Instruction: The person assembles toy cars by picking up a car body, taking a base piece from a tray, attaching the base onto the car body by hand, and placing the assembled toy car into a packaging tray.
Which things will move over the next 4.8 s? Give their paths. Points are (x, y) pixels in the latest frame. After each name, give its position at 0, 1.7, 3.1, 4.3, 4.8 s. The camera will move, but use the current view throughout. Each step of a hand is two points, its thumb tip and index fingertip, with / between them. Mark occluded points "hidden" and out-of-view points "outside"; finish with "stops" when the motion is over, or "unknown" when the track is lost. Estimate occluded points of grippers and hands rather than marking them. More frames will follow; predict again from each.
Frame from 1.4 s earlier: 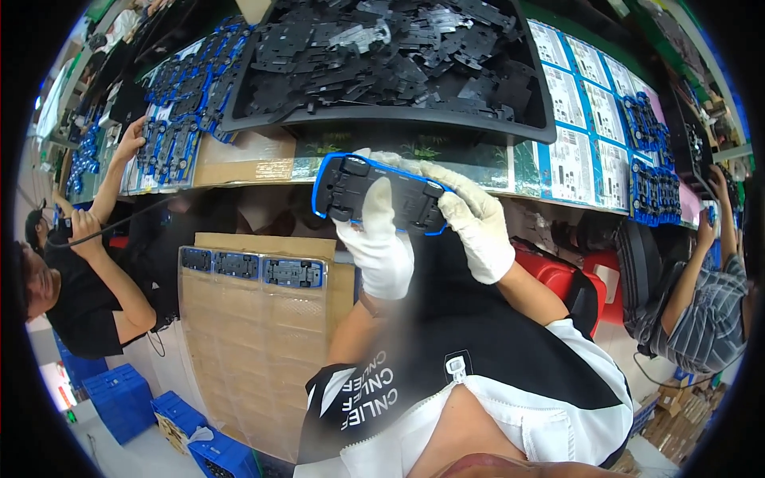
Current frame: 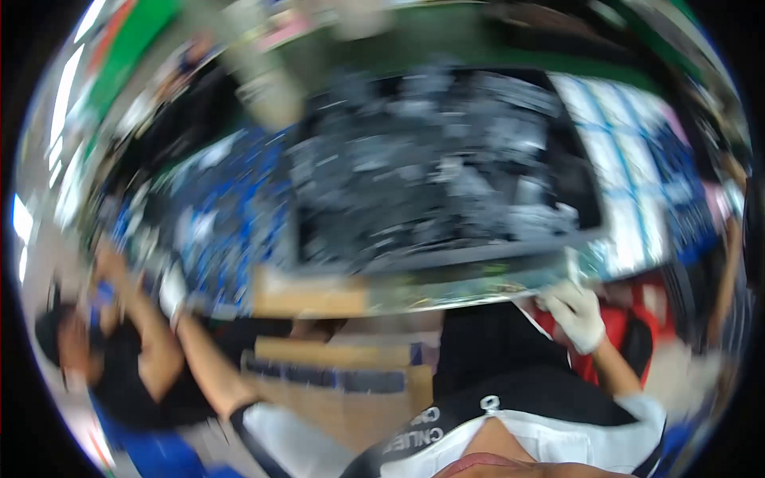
blue toy car with black base: (174, 263) (271, 300) hidden hidden hidden
blue toy car body: hidden (521, 276) (410, 370) (422, 356) (438, 344)
black base plate: hidden hidden hidden (426, 351) (441, 344)
left hand: (175, 266)/(171, 254) (555, 296)/(513, 257) (351, 385)/(375, 334) (409, 373)/(429, 324) (421, 345)/(420, 325)
right hand: (549, 303)/(545, 301) (537, 321)/(538, 234) (524, 165)/(511, 166) (440, 369)/(422, 350) (472, 353)/(460, 315)

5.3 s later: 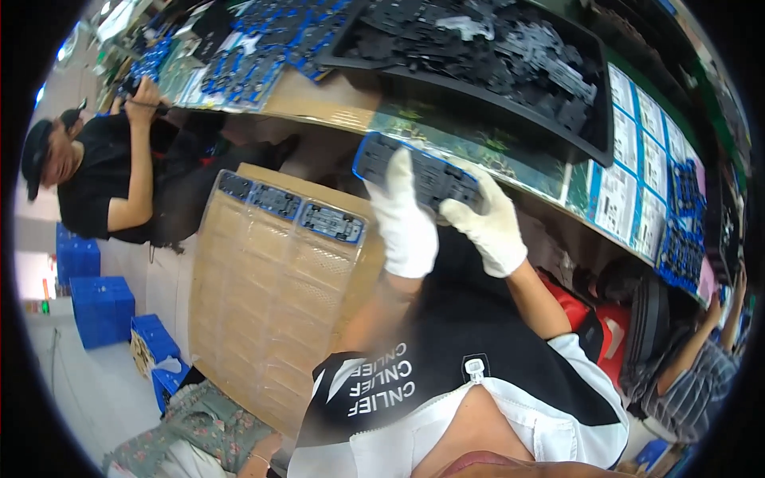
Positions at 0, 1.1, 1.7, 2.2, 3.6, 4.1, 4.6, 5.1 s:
blue toy car body: (418, 176) (282, 102) (269, 81) (244, 76) (237, 67) stops
black base plate: (421, 177) (282, 99) (269, 79) (243, 74) hidden hidden hidden hidden
blue toy car body: hidden hidden hidden hidden (664, 248) (512, 163) (426, 162) (425, 168)
left hand: (418, 184)/(397, 145) (272, 103)/(268, 101) (293, 96)/(269, 77) (260, 88)/(246, 69) (514, 187)/(519, 153) (479, 159)/(503, 133) (424, 172)/(413, 139) (441, 179)/(417, 152)
right hand: (443, 205)/(449, 164) (445, 189)/(445, 163) (445, 191)/(439, 178) (454, 193)/(449, 185) (658, 251)/(679, 268) (507, 216)/(561, 141) (481, 24)/(486, 21) (561, 35)/(562, 27)

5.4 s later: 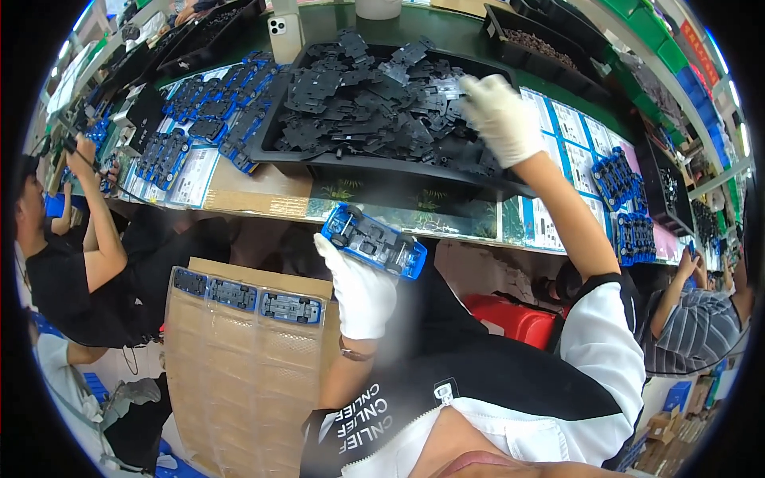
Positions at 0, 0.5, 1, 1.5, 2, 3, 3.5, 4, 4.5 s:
blue toy car body: (374, 240) (371, 246) (367, 247) (369, 237) (359, 244) (345, 253) (357, 260) (233, 209) (176, 171)
black base plate: hidden (428, 148) (432, 129) (372, 235) (361, 244) (347, 254) (359, 260) (230, 207) hidden
left hand: (387, 248)/(369, 222) (330, 256)/(354, 224) (341, 252)/(366, 222) (357, 257)/(340, 223) (348, 232)/(344, 216) (318, 244)/(327, 227) (352, 251)/(338, 237) (230, 200)/(228, 193) (162, 169)/(157, 172)
right hand: (464, 106)/(465, 88) (460, 171)/(440, 138) (457, 140)/(445, 117) (383, 265)/(375, 224) (401, 250)/(408, 201) (395, 252)/(378, 233) (404, 253)/(391, 236) (424, 250)/(418, 228) (545, 252)/(546, 242)

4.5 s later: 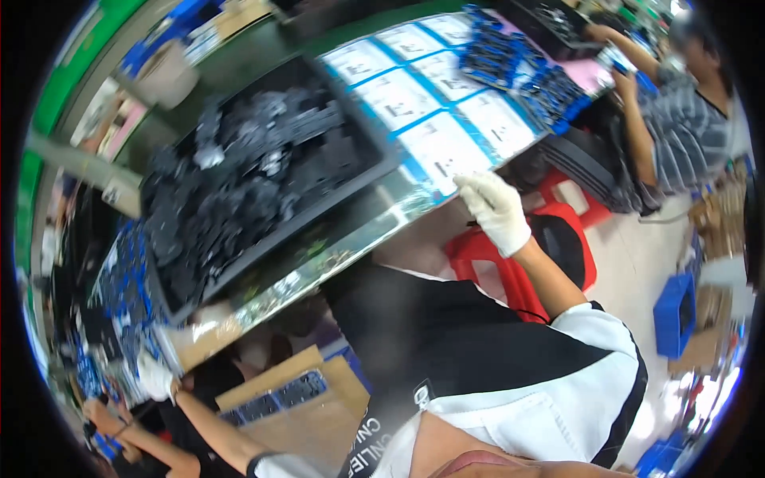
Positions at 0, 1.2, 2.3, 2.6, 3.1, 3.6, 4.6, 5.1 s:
blue toy car body: hidden (338, 256) (299, 304) (304, 302) (296, 305) (290, 305) (296, 306) (297, 315)
black base plate: hidden hidden hidden (294, 137) (258, 264) (290, 304) (298, 307) (299, 315)
left hand: (141, 361)/(141, 364) (283, 292)/(314, 233) (261, 335)/(275, 282) (250, 338)/(269, 282) (249, 343)/(263, 284) (251, 348)/(268, 283) (264, 317)/(267, 289) (260, 327)/(271, 301)
right hand: (463, 192)/(458, 182) (388, 277)/(361, 199) (292, 157)/(299, 129) (299, 152)/(284, 124) (316, 272)/(271, 258) (328, 316)/(292, 310) (334, 296)/(317, 268) (332, 314)/(313, 265)

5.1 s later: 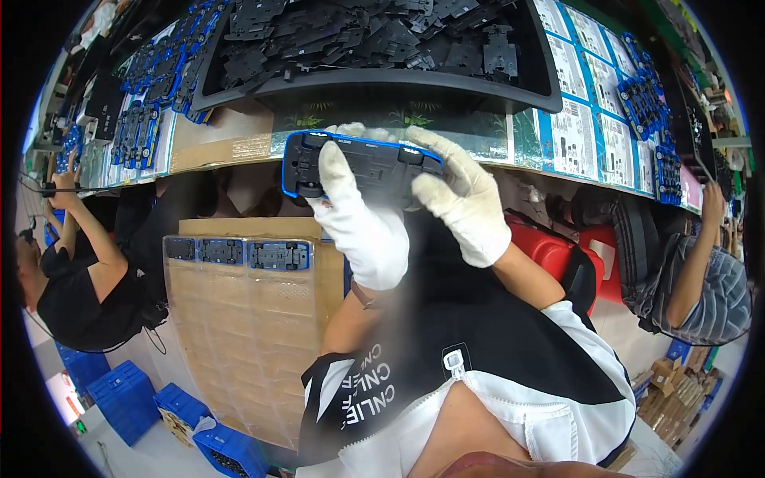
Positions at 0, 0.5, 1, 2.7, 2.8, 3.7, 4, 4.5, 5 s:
blue toy car body: (363, 168) (354, 164) (356, 167) (140, 162) (158, 130) hidden hidden hidden hidden
blue toy car body: hidden hidden hidden hidden hidden (665, 181) (587, 152) (375, 156) (357, 159)
left hand: (316, 154)/(340, 137) (314, 147)/(329, 137) (316, 153)/(320, 148) (154, 144)/(153, 139) (138, 146)/(136, 146) (368, 116)/(381, 99) (498, 156)/(524, 131) (276, 171)/(343, 109) (264, 179)/(331, 117)
right hand: (407, 192)/(411, 132) (404, 205)/(411, 138) (404, 202)/(413, 131) (519, 167)/(512, 154) (564, 167)/(565, 156) (653, 186)/(679, 194) (581, 192)/(630, 143) (479, 20)/(468, 6) (465, 24)/outside

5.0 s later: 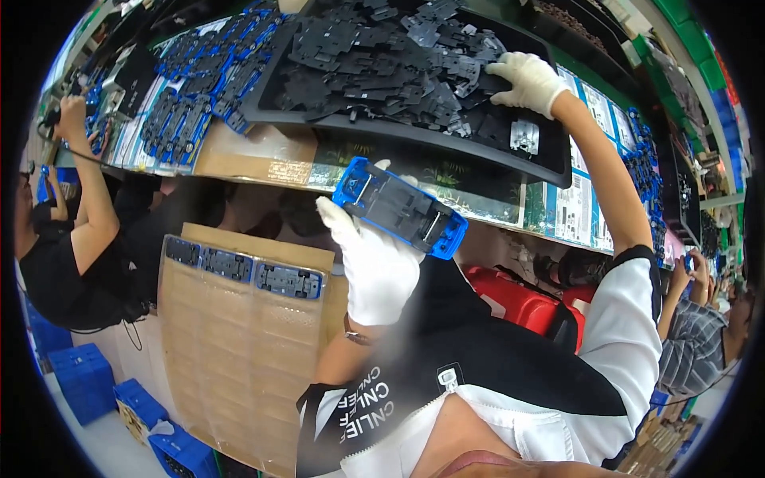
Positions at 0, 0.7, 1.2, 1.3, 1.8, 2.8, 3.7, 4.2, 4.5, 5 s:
blue toy car body: (399, 208) (412, 203) (419, 201) (420, 205) (398, 224) (328, 206) (184, 135) hidden hidden hidden
black base plate: (484, 79) (419, 207) (424, 203) (422, 206) (398, 226) (321, 207) (184, 132) hidden hidden hidden
left hand: (310, 208)/(381, 165) (406, 233)/(354, 195) (429, 207)/(417, 183) (413, 194)/(407, 177) (353, 210)/(380, 190) (346, 240)/(305, 201) (177, 130)/(180, 128) (152, 124)/(148, 122) (139, 125)/(136, 125) (388, 174)/(391, 155)
right hand: (497, 96)/(491, 67) (428, 244)/(427, 183) (441, 239)/(449, 177) (454, 236)/(462, 178) (455, 242)/(438, 207) (445, 255)/(437, 208) (473, 224)/(458, 218) (586, 226)/(598, 215) (615, 205)/(644, 204) (622, 187)/(648, 181)

